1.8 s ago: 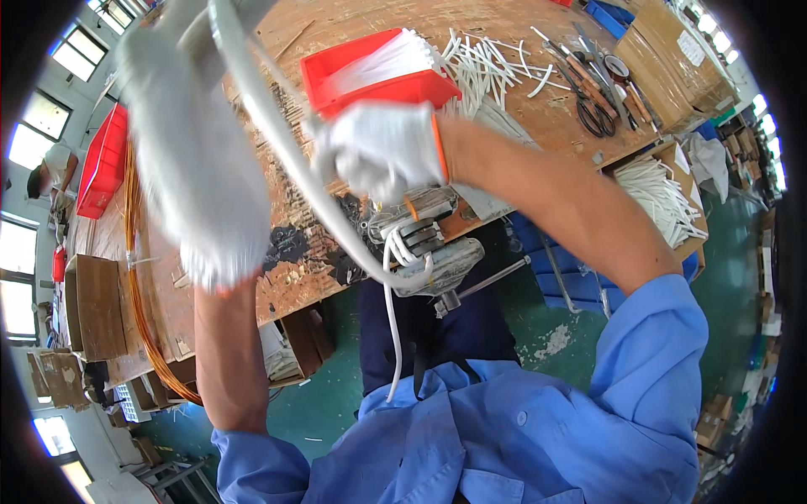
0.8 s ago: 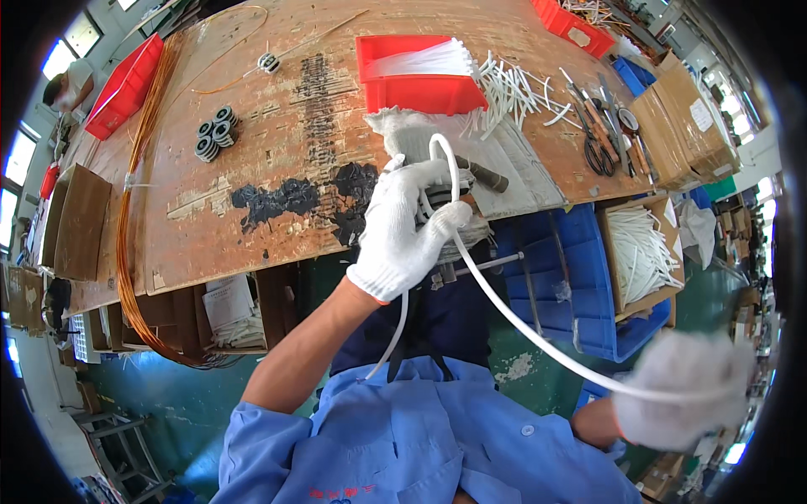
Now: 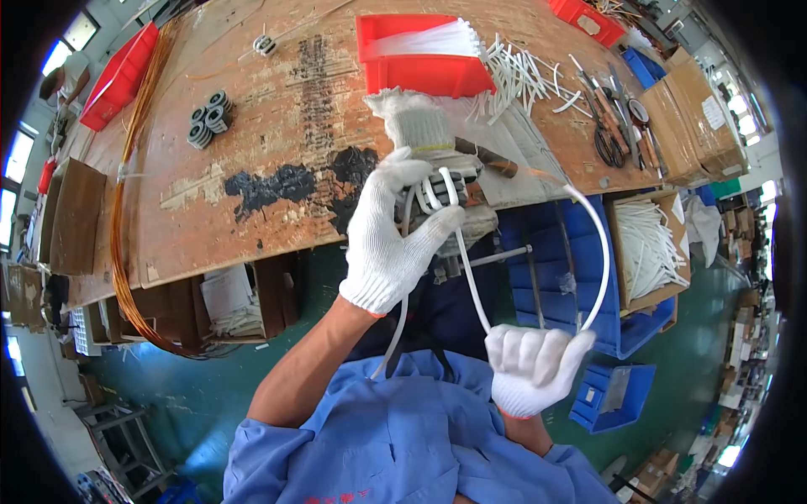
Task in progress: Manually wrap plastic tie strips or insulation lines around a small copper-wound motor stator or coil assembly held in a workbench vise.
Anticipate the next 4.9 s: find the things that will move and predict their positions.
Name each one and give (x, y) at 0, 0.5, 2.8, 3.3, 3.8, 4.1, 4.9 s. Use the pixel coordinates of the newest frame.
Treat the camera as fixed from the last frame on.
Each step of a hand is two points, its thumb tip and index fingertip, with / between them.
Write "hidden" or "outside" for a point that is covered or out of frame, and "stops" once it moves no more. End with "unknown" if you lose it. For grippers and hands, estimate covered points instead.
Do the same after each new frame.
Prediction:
white-sleeved copper wire: (477, 300) (460, 290) hidden (600, 333) (499, 150) (513, 106) (517, 297)
left hand: (447, 216)/(419, 167) (445, 222)/(421, 181) (446, 219)/(451, 164) (442, 229)/(460, 169) (529, 97)/(538, 29) (493, 30)/(472, 47) (466, 212)/(450, 153)
right hand: (591, 340)/(535, 385) (558, 349)/(504, 381) unknown

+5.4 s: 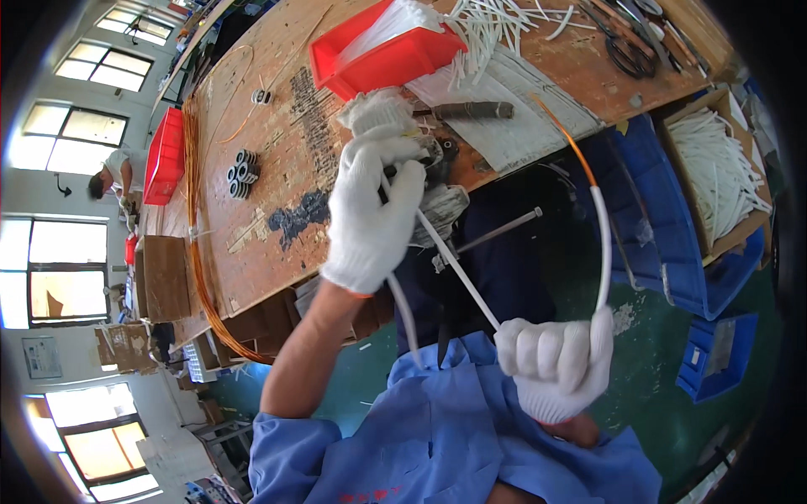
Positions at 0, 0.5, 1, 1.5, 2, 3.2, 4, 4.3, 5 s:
white-sleeved copper wire: (479, 302) (576, 290) (586, 182) (465, 149) (471, 126) (520, 255) (514, 225) (491, 223) (428, 231)
steel vise handle: (489, 236) (489, 236) (489, 236) (489, 236) (489, 236) (489, 236) (446, 260) (412, 274) (463, 263)
left hand: (418, 184)/(404, 139) (412, 220)/(387, 133) (450, 201)/(477, 176) (491, 44)/(445, 50) (434, 116)/(411, 97) (403, 224)/(414, 180) (428, 210)/(415, 178) (410, 217)/(399, 181) unknown
right hand: (623, 315)/(570, 382) (708, 94)/(709, 66) (403, 62)/(401, 80) (430, 122)/(426, 115) (452, 276)/(442, 272) (656, 180)/(611, 195) (393, 289)/(405, 263) (385, 267)/(372, 293) (477, 258)/(457, 252)

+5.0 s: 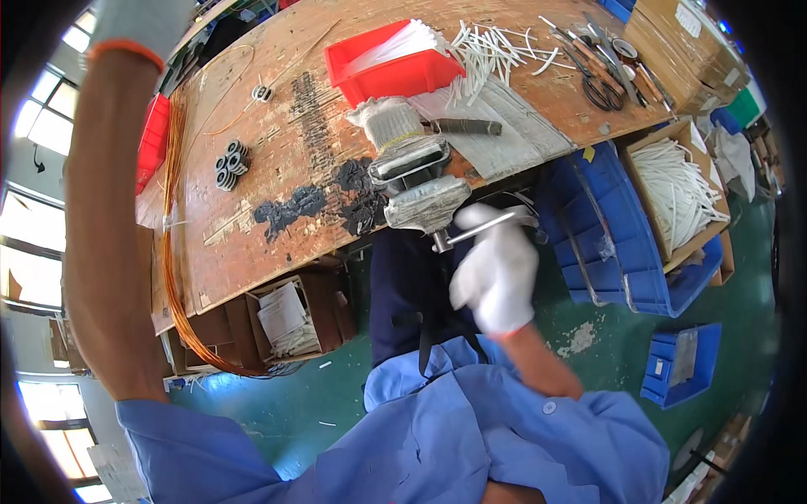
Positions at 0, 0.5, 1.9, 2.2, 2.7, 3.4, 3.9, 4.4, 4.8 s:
white-sleeved copper wire: (436, 213) (397, 215) (408, 195) (397, 205) (402, 208) (402, 209) (303, 179) (345, 180) (353, 173)
dark ring core with white windings: hidden (432, 159) (419, 178) stops
steel vise handle: (479, 229) (437, 254) hidden (484, 238) (491, 235) stops
right hand: (478, 240)/(456, 238) (429, 264)/(418, 251) (437, 270)/(425, 239) (516, 181)/(519, 181) (467, 13)/(443, 38) (476, 95)/(498, 98) (372, 81)/(360, 79) (401, 141)/(403, 133) (427, 243)/(431, 226)

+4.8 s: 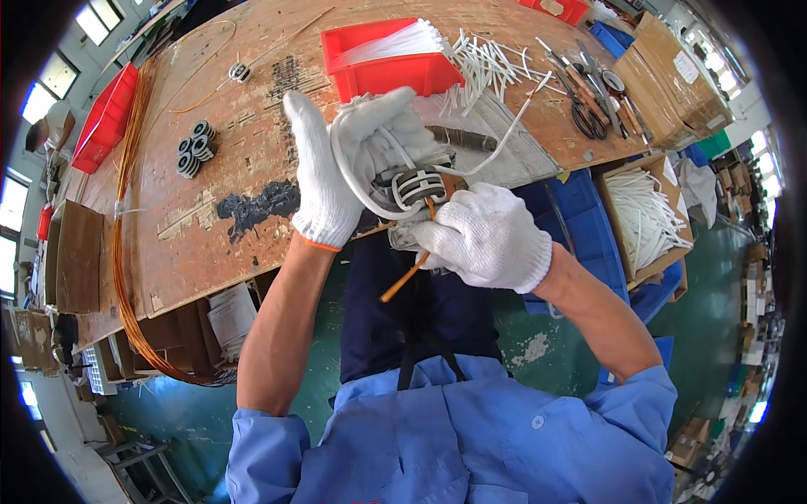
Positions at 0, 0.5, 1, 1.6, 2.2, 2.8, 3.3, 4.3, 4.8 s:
white-sleeved copper wire: (353, 176) (440, 244) (430, 249) (487, 205) (386, 148) (418, 166) (420, 184) (430, 179) (435, 172)
left hand: (303, 104)/(405, 103) (390, 187)/(399, 160) (394, 172)/(396, 155) (442, 210)/(385, 144) (420, 205)/(428, 179) (425, 133)/(416, 131) (429, 197)/(410, 160) (439, 210)/(418, 170) (431, 200)/(414, 158)
right hand: (426, 261)/(432, 243) (412, 407)/(408, 379) (386, 372)/(412, 352) (555, 24)/outside (385, 84)/(374, 80) (429, 244)/(426, 223) (418, 313)/(420, 279) (415, 45)/(399, 76) (480, 155)/(495, 165)

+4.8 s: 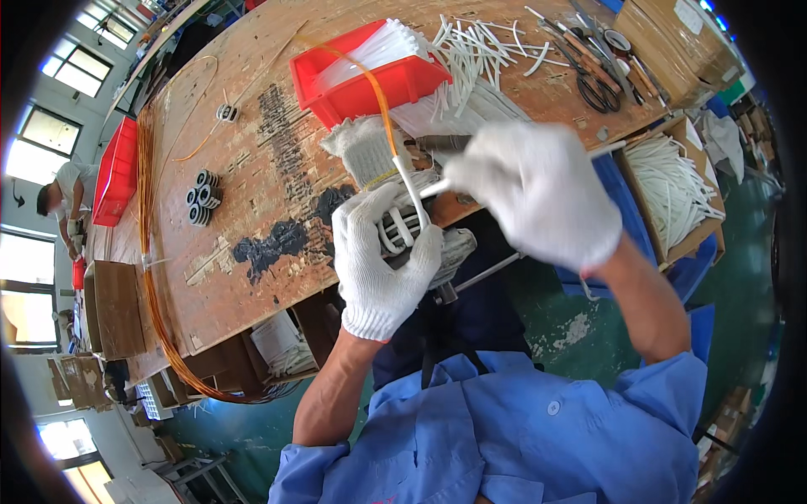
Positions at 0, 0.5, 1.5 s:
left hand: (423, 232)/(396, 195) (432, 247)/(404, 198) (430, 242)/(397, 216)
right hand: (461, 185)/(483, 190) (461, 181)/(465, 164) (398, 74)/(379, 104)

